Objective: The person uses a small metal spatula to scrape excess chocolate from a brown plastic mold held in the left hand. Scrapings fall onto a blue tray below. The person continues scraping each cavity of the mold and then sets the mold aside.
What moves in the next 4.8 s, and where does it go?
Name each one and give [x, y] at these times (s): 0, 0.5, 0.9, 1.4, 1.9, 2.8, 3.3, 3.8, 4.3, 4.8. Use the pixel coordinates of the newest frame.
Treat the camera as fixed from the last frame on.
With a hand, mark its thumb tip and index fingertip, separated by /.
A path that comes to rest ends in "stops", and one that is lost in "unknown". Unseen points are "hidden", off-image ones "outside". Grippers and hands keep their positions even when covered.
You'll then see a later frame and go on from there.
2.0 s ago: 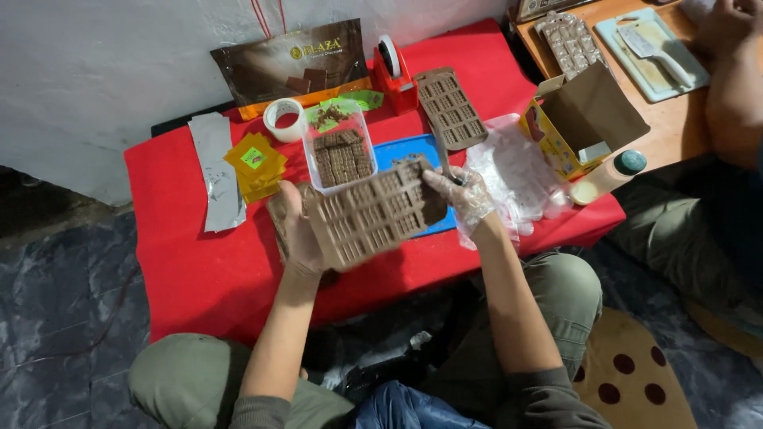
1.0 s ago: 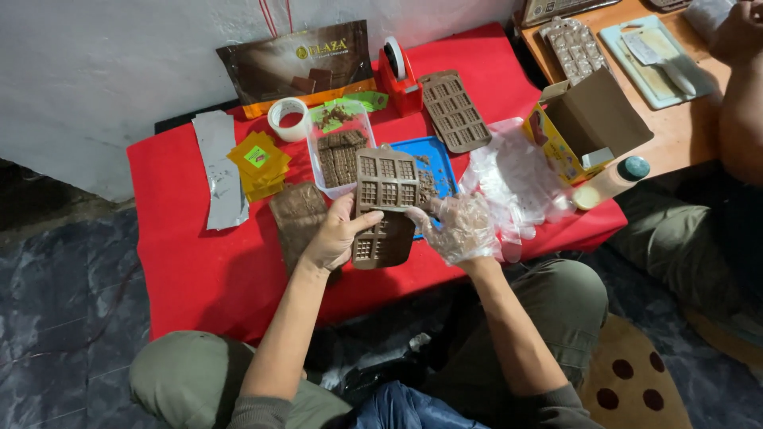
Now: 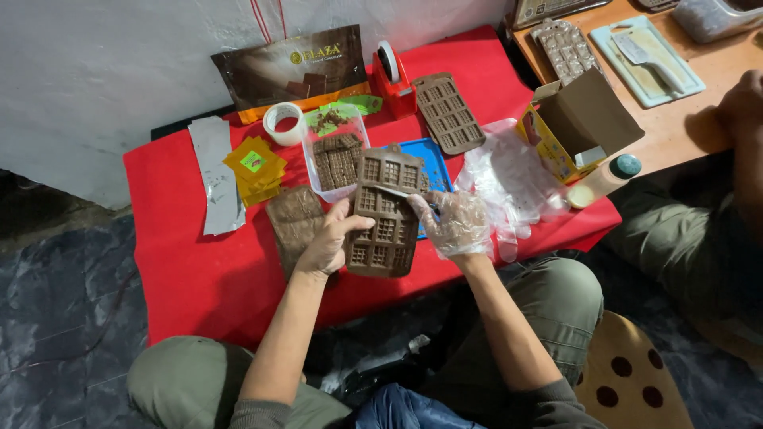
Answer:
brown chocolate mold with patterned cavities: [386, 213] [385, 220] [385, 221] [381, 219] [381, 221] [382, 205] [381, 208] [373, 199] [379, 198] [381, 197]
small metal scraping blade with black handle: [403, 194] [398, 194] [403, 193] [401, 194] [419, 181] [393, 204] [392, 202] [389, 199] [399, 192] [403, 188]
left hand: [379, 219]/[377, 195] [391, 207]/[390, 192] [392, 210]/[393, 197] [390, 208]/[392, 199] [388, 208]/[396, 196] [376, 202]/[385, 197] [382, 203]/[375, 210] [356, 185]/[362, 177] [360, 189]/[374, 189] [361, 189]/[377, 187]
right hand: [414, 201]/[425, 207] [406, 199]/[418, 202] [410, 198]/[424, 205] [410, 197]/[421, 202] [425, 186]/[432, 198] [402, 207]/[412, 217] [403, 214]/[407, 217] [396, 205]/[406, 216] [405, 200]/[415, 209] [409, 194]/[418, 207]

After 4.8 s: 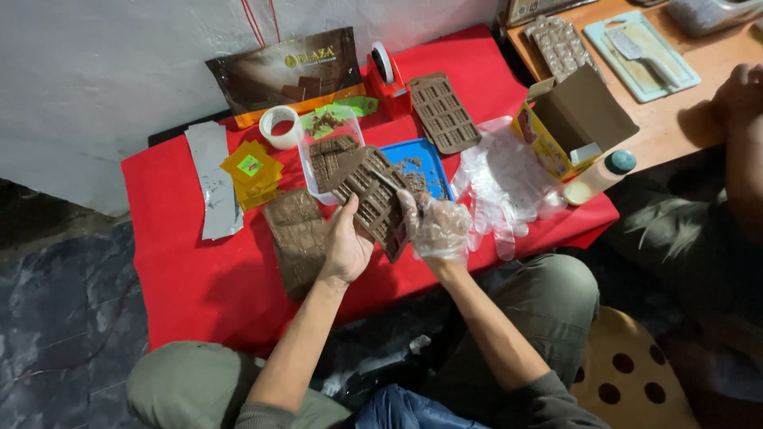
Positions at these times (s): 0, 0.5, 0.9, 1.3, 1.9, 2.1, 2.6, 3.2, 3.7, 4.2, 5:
brown chocolate mold with patterned cavities: [376, 199] [368, 217] [368, 214] [367, 208] [370, 210] [370, 211] [375, 218] [379, 224] [376, 219] stops
left hand: [356, 192]/[371, 189] [370, 187]/[378, 179] [363, 186]/[368, 185] [365, 181]/[369, 182] [353, 197]/[346, 193] [350, 186]/[353, 183] [354, 192]/[365, 188] [357, 193]/[376, 190] stops
right hand: [403, 196]/[413, 208] [394, 208]/[403, 217] [396, 210]/[406, 218] [394, 204]/[404, 214] [405, 197]/[416, 209] [399, 197]/[409, 210] [393, 202]/[407, 209] [398, 196]/[412, 208] stops

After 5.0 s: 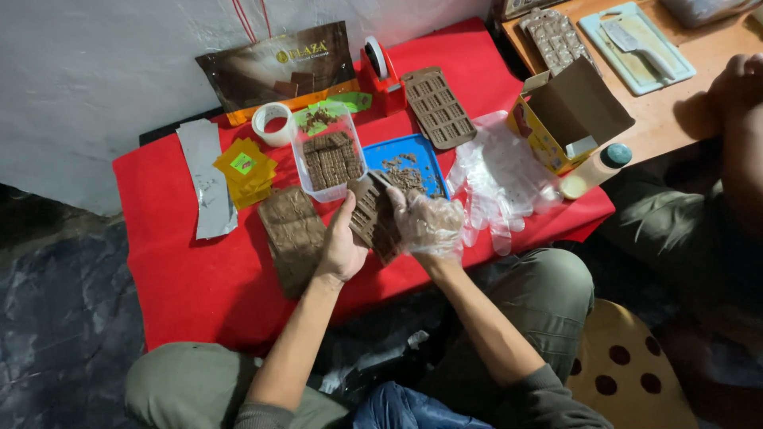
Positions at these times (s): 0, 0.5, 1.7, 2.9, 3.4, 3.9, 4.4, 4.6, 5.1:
brown chocolate mold with patterned cavities: [376, 214] [370, 208] [365, 207] [365, 206] [350, 204] [355, 208] [357, 212] [360, 221] [372, 225]
small metal scraping blade with black handle: [392, 188] [411, 177] [388, 193] [412, 176] [424, 184] [389, 200] stops
left hand: [351, 190]/[371, 182] [317, 174]/[350, 165] [361, 192]/[360, 184] [357, 188]/[355, 180] [309, 181]/[337, 174] [336, 186]/[343, 179] [328, 186]/[339, 185] [335, 179]/[349, 182] [350, 185]/[365, 190]
right hand: [393, 194]/[411, 211] [405, 189]/[405, 199] [389, 197]/[399, 206] [419, 180]/[408, 196] [431, 170]/[405, 190] [393, 203]/[398, 212] [398, 205]/[412, 208] [396, 208]/[408, 206] [400, 208]/[414, 210]

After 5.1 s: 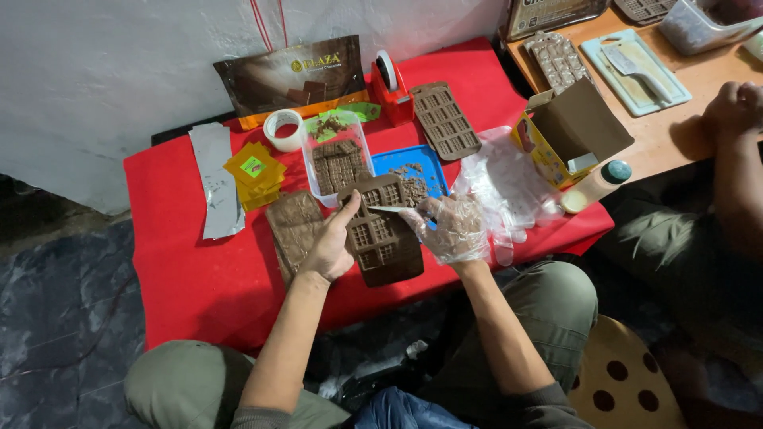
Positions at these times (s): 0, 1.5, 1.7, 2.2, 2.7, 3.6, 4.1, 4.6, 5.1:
small metal scraping blade with black handle: [398, 210] [387, 202] [389, 197] [379, 205] [380, 206] [389, 197] [397, 192] [414, 182] [418, 173]
left hand: [362, 188]/[375, 194] [381, 210]/[371, 208] [373, 217]/[363, 216] [371, 218]/[366, 213] [372, 220]/[368, 216] [374, 209]/[356, 216] [368, 207]/[355, 209] [359, 208]/[351, 162] [354, 196]/[379, 201]
right hand: [409, 213]/[421, 215] [388, 205]/[399, 212] [397, 203]/[406, 210] [384, 211]/[396, 221] [387, 210]/[398, 222] [396, 207]/[408, 218] [392, 204]/[404, 218] [414, 186]/[410, 195] [412, 188]/[420, 185]

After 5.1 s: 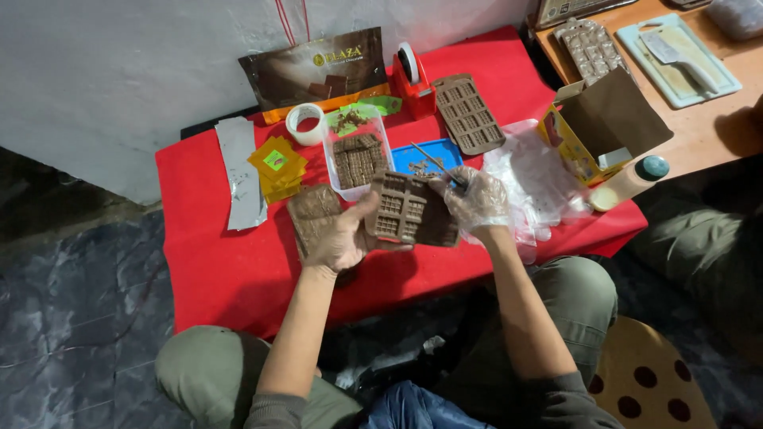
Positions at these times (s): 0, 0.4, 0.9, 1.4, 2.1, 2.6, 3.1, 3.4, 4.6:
brown chocolate mold with patterned cavities: [411, 211] [376, 172] [360, 174] [362, 176] [381, 186] [376, 181] [380, 178] [386, 185] [376, 198]
small metal scraping blade with black handle: [440, 167] [427, 194] [393, 208] [397, 204] [414, 193] [405, 198] [417, 184] [422, 183] [403, 199]
left hand: [374, 190]/[400, 195] [358, 190]/[387, 180] [333, 187]/[382, 166] [337, 187]/[378, 167] [371, 216]/[368, 199] [380, 212]/[373, 187] [385, 216]/[376, 184] [384, 219]/[383, 192] [378, 188]/[363, 192]
right hand: [433, 182]/[441, 180] [432, 190]/[439, 199] [405, 213]/[414, 222] [405, 210]/[414, 219] [421, 196]/[429, 210] [413, 205]/[422, 209] [424, 193]/[434, 206] [426, 193]/[435, 205] [412, 206]/[420, 213]

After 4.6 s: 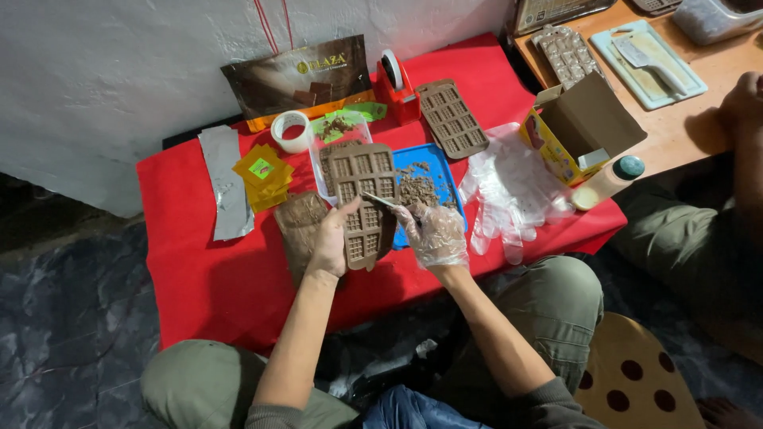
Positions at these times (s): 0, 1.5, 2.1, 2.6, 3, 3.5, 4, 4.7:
brown chocolate mold with patterned cavities: [364, 205] [368, 226] [371, 228] [373, 233] [377, 228] [376, 230] [372, 234] [368, 230]
small metal scraping blade with black handle: [391, 205] [396, 198] [410, 188] [393, 202] [397, 197] [397, 197] [392, 203] [390, 206]
left hand: [366, 195]/[350, 200] [357, 202]/[372, 200] [375, 203]/[380, 201] [378, 199]/[381, 197] [376, 201]/[381, 193] [371, 196]/[376, 188] [368, 194]/[373, 186] [361, 192]/[369, 184]
right hand: [400, 212]/[408, 218] [403, 201]/[415, 211] [416, 196]/[424, 208] [403, 206]/[416, 216] [404, 204]/[417, 213] [404, 202]/[417, 212] [400, 211]/[414, 220] [396, 212]/[412, 222]

